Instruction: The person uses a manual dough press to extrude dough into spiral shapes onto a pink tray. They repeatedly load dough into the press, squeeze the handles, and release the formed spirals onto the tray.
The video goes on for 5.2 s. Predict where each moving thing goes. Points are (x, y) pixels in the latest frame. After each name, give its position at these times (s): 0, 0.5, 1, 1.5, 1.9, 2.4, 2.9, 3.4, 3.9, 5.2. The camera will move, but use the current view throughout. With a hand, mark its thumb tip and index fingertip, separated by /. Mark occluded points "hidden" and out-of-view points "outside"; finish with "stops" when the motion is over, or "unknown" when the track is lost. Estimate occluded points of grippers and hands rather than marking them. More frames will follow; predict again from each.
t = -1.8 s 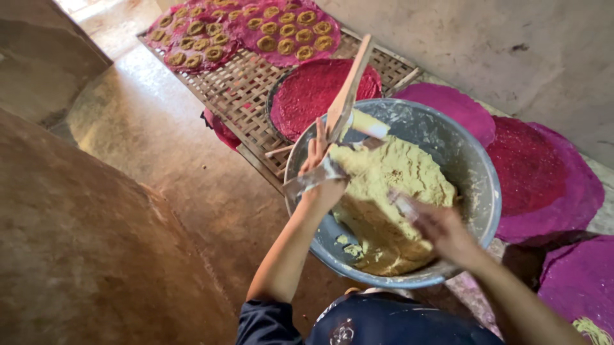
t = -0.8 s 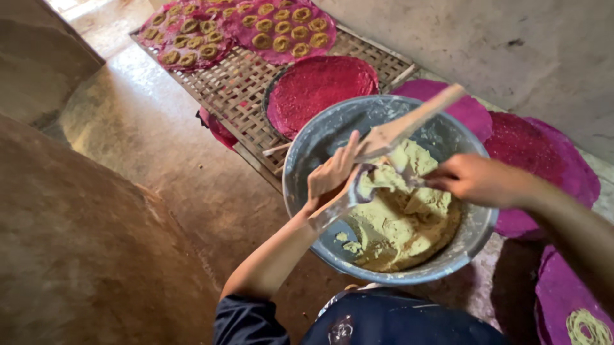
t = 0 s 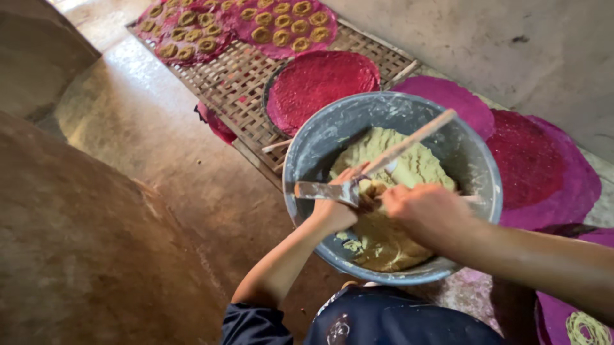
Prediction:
wooden dough press: (363, 182) (342, 148) (323, 120) (482, 221) outside outside outside outside outside outside
narrow dough spatula: (413, 196) (389, 202) (395, 219) (394, 213) stops
round pink tray with pale dough spirals: (583, 297) (583, 297) (583, 297) (583, 297) (583, 297) (583, 297) outside outside stops
left hand: (370, 197)/(365, 158) (349, 166)/(342, 136) (337, 144)/(313, 111) (431, 253)/(450, 232) outside/(543, 331) outside (517, 264)/(512, 239) outside (588, 211)/(611, 230) (582, 246)/(582, 257)
right hand: (406, 208)/(404, 203) (401, 214)/(388, 193) (404, 231)/(389, 211) (593, 201)/(575, 144) outside outside outside outside outside outside

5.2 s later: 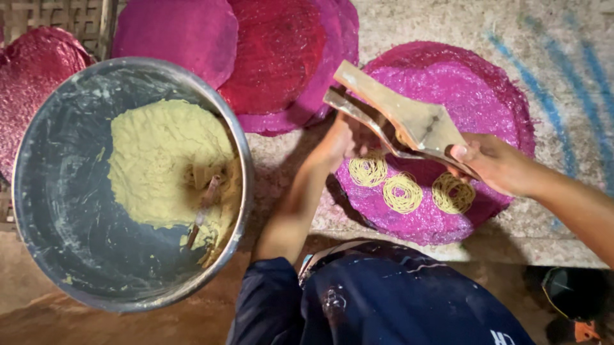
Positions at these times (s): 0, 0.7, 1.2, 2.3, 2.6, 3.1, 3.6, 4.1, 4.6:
wooden dough press: (411, 129) (408, 119) (396, 94) (407, 78) (405, 69) (422, 72) (426, 53) (424, 39) (434, 38)
left hand: (353, 103)/(368, 103) (303, 51)/(341, 59) (300, 38)/(327, 51) (324, 42)/(369, 41) (358, 99)/(359, 75) (351, 5)/(367, 6) outside/(360, 13) outside outside
right hand: (456, 147)/(451, 165) (452, 120)/(449, 160) (430, 104)/(435, 128) (443, 95)/(445, 111) (444, 86)/(446, 84) (469, 76)/(464, 111) (460, 59)/(466, 84) (466, 47)/(466, 69) (479, 43)/(479, 57)

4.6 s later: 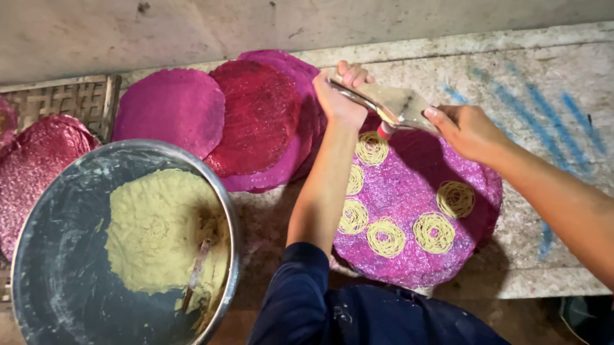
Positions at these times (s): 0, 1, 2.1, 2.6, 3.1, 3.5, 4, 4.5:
wooden dough press: (393, 107) (360, 118) (99, 332) outside outside outside outside (81, 318)
narrow dough spatula: (196, 274) (196, 274) hidden (169, 282) (195, 293) (178, 286) (167, 299) (96, 315)
left hand: (325, 67)/(342, 72) (367, 163)/(357, 128) outside/(134, 342) outside outside outside outside (110, 326)/(78, 313)
right hand: (429, 110)/(435, 120) (419, 161)/(428, 141) (121, 246)/(83, 266) (187, 290)/(186, 284) (224, 295)/(226, 293) (200, 282)/(206, 275) (178, 297)/(184, 289) (132, 298)/(136, 288)

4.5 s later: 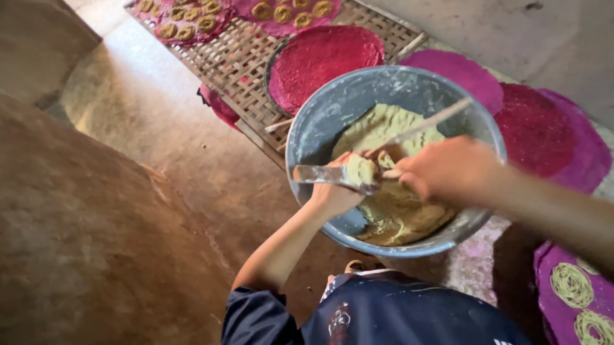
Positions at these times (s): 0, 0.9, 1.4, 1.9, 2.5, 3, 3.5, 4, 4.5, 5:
wooden dough press: (366, 165) (345, 135) (348, 139) (308, 132) (424, 183) (421, 209) outside outside outside outside
narrow dough spatula: (395, 174) (392, 156) (404, 173) (424, 169) hidden hidden (420, 190) stops
round pink tray with pale dough spirals: (580, 292) (580, 292) (580, 292) (580, 292) (580, 292) (580, 292) (580, 292) (603, 285) outside outside
left hand: (375, 187)/(370, 160) (356, 159)/(345, 130) (349, 146)/(328, 115) (319, 155)/(314, 135) (394, 217)/(400, 191) (426, 246)/(437, 217) (536, 228)/(562, 212) (520, 224)/(519, 210) outside outside
right hand: (417, 185)/(413, 181) (412, 177)/(402, 152) (413, 175)/(404, 167) (452, 182)/(443, 173) (483, 158)/(487, 101) (438, 231)/(447, 194) outside outside outside outside

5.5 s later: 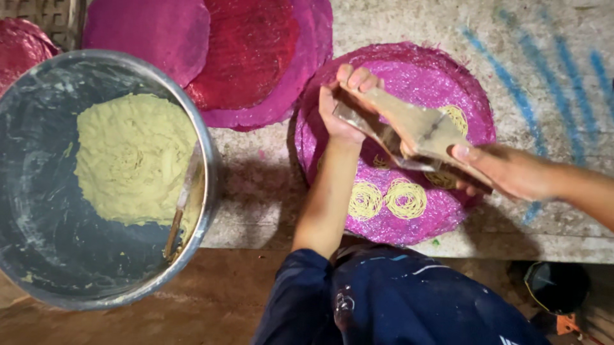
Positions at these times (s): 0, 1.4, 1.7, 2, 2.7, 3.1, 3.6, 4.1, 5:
wooden dough press: (413, 134) (415, 108) (439, 100) (434, 112) (416, 90) (420, 80) (437, 66) (446, 56) (385, 54)
left hand: (331, 80)/(341, 82) (369, 119)/(381, 110) (368, 145)/(361, 105) (324, 40)/(375, 17) (324, 21)/(346, 27) (325, 11)/(350, 18) (350, 21)/(386, 15) (376, 116)/(374, 93) outside/(309, 12)
right hand: (454, 149)/(454, 182) (458, 128)/(453, 155) (484, 125)/(463, 152) (479, 117)/(462, 158) (455, 98)/(461, 138) (457, 91)/(465, 133) (479, 78)/(477, 110) (486, 70)/(480, 105) (423, 55)/(425, 75)

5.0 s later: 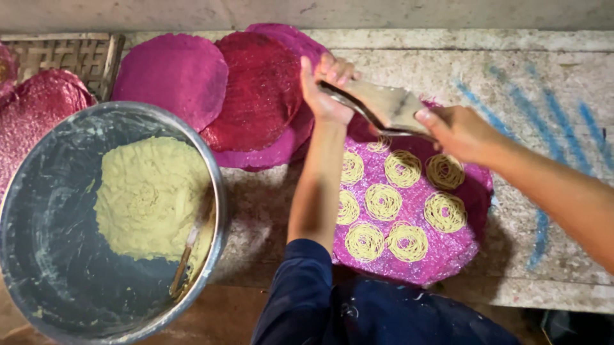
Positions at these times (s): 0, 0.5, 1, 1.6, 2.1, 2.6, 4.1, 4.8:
wooden dough press: (389, 111) (384, 111) (393, 96) (420, 79) (513, 130) (528, 178) (17, 328) outside
narrow dough spatula: (186, 251) (186, 251) (186, 251) (186, 251) (186, 251) (186, 251) (186, 251) (178, 275)
round pink tray with pale dough spirals: (395, 192) (395, 192) (395, 192) (398, 189) (393, 185) (383, 201) stops
left hand: (302, 61)/(323, 75) (298, 55)/(320, 70) (322, 61)/(348, 66) (343, 130)/(343, 102) (356, 130)/(362, 113) (459, 194)/(485, 158) (56, 340)/(35, 333) outside
right hand: (421, 114)/(425, 130) (419, 113)/(428, 141) (432, 102)/(434, 116) (456, 99)/(452, 126) (547, 172)/(496, 179) (536, 242)/(544, 217) (178, 252)/(174, 248) (112, 301)/(109, 295)

